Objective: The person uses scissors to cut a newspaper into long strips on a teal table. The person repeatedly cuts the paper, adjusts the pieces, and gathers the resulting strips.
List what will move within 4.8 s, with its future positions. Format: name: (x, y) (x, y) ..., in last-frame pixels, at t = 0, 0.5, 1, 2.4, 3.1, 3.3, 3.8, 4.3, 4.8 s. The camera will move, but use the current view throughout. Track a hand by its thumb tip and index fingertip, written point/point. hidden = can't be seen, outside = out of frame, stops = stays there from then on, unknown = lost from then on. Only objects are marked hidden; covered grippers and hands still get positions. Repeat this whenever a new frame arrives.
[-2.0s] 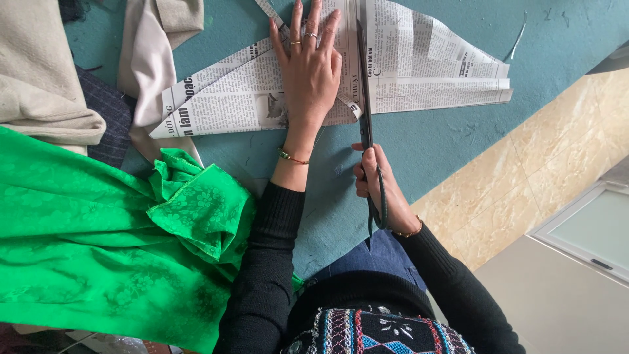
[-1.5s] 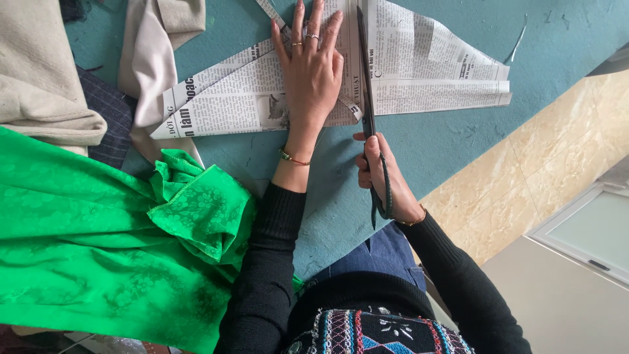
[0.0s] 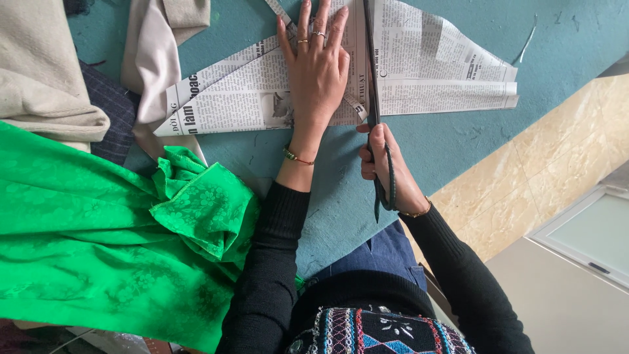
large black tailor's scissors: (374, 110) (460, 159) (563, 41) outside stops
newspaper pattern piece: (359, 76) (361, 71) (367, 68) (348, 73) (352, 51) (354, 37) (344, 21) (350, 31) (351, 35)
left hand: (339, 43)/(346, 7) (341, 45)/(342, 4) (355, 43)/(333, 1) (312, 115)/(268, 131) (295, 85)/(261, 95) (295, 70)/(256, 78) (393, 63)/(373, 44) (448, 78)/(428, 50) (450, 79)/(430, 51)
right hand: (378, 126)/(358, 135) (451, 186)/(446, 165) (538, 74)/(557, 54) (454, 9)/outside (455, 19)/(456, 11) outside (466, 49)/(477, 30) (469, 52)/(475, 21) (466, 52)/(472, 23)

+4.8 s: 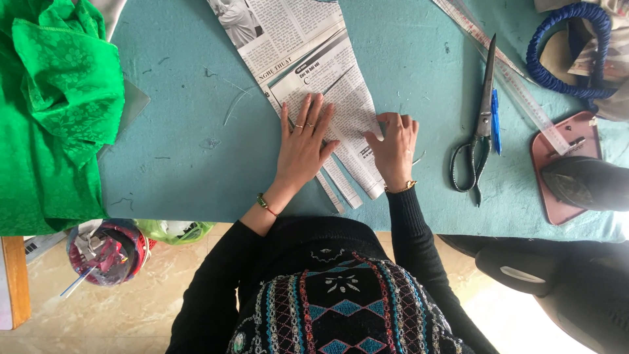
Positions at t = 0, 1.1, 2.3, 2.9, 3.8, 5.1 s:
left hand: (341, 140)/(334, 103) (342, 139)/(340, 105) (339, 141)/(336, 111) (311, 127)/(298, 102) (313, 128)/(294, 98) (305, 113)/(284, 89)
right hand: (367, 137)/(380, 119) (370, 117)/(380, 98) (394, 97)/(398, 87) (326, 111)/(316, 108) (336, 92)/(328, 98) (359, 83)/(342, 77)

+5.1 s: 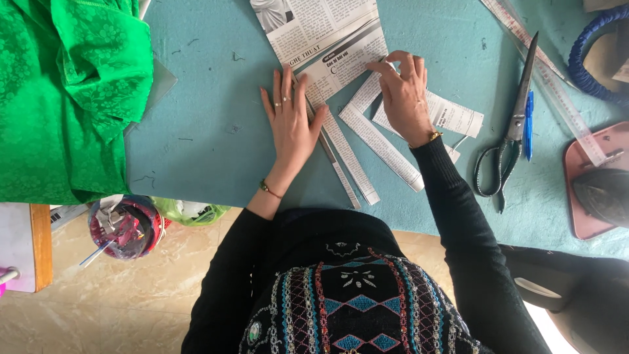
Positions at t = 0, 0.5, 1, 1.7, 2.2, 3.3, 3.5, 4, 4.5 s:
left hand: (327, 102)/(308, 76) (318, 93)/(304, 72) (313, 93)/(305, 70) stops
right hand: (386, 74)/(369, 67) (377, 87)/(374, 69) (390, 151)/(397, 137) (377, 158)/(381, 144) stops

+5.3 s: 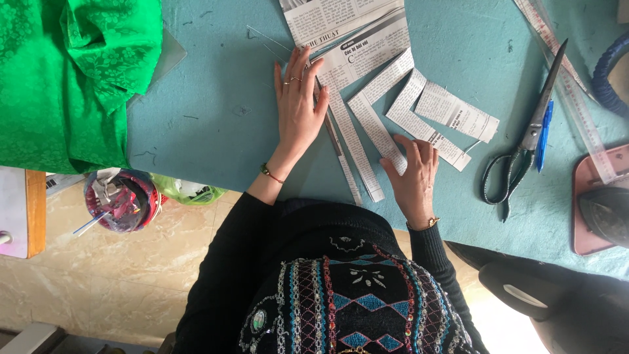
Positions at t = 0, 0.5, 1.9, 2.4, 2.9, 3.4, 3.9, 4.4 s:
left hand: (322, 83)/(323, 61) (324, 83)/(323, 61) (346, 134)/(347, 118) (387, 187)/(390, 174) (407, 118)/(401, 69) (409, 117)/(405, 69) (413, 114)/(407, 65) (411, 110)/(410, 65)
right hand: (383, 159)/(396, 138) (390, 159)/(400, 138) (463, 165)/(487, 153) (479, 184)/(511, 169) (469, 138)/(495, 119) (462, 121)/(476, 111) (476, 99)/(482, 103) (480, 102)/(485, 106)

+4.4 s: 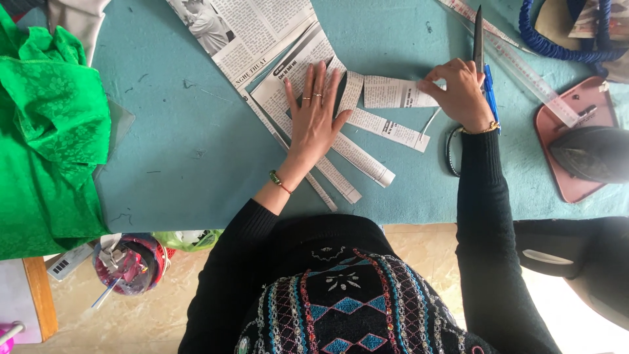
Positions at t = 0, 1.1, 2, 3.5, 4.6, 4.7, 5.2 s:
large black tailor's scissors: (477, 69) (476, 99) (486, 113) (397, 196) (398, 196) (397, 195) (378, 198)
newspaper pattern piece: (282, 55) (278, 57) (282, 71) (282, 72) (289, 71) (289, 72) (279, 77)
left hand: (355, 109)/(338, 70) (327, 153)/(319, 137) (338, 181)/(353, 178) (333, 177)/(337, 167) (340, 173)/(341, 177) (341, 173)/(343, 177) (315, 165)/(318, 163)
right hand: (419, 84)/(426, 86) (457, 138)/(479, 113) (471, 156)/(492, 142) (417, 220)/(387, 194) (411, 211)/(390, 210) (410, 210)/(391, 209) (399, 215)/(375, 213)

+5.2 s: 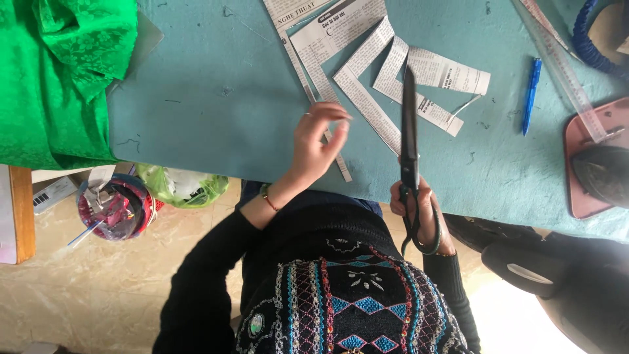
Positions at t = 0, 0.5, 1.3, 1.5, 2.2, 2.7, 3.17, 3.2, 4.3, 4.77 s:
large black tailor's scissors: (409, 165) (376, 164) (358, 128) (356, 129) (361, 135) (359, 132) (356, 125) stops
newspaper pattern piece: (331, 18) (325, 11) (317, 3) outside (325, 4) stops
left hand: (346, 123)/(351, 120) (292, 107)/(293, 99) (284, 103)/(285, 100) (275, 106)/(282, 83) (291, 26)/(293, 26) (301, 29)/(295, 30) stops
right hand: (427, 186)/(398, 184) (402, 174)/(366, 184) (367, 137)/(347, 122) (365, 138)/(347, 123) (372, 151)/(363, 133) (368, 150)/(355, 129) (366, 146)/(355, 123) (367, 146)/(355, 123) (359, 144)/(355, 118) (357, 139)/(353, 116)

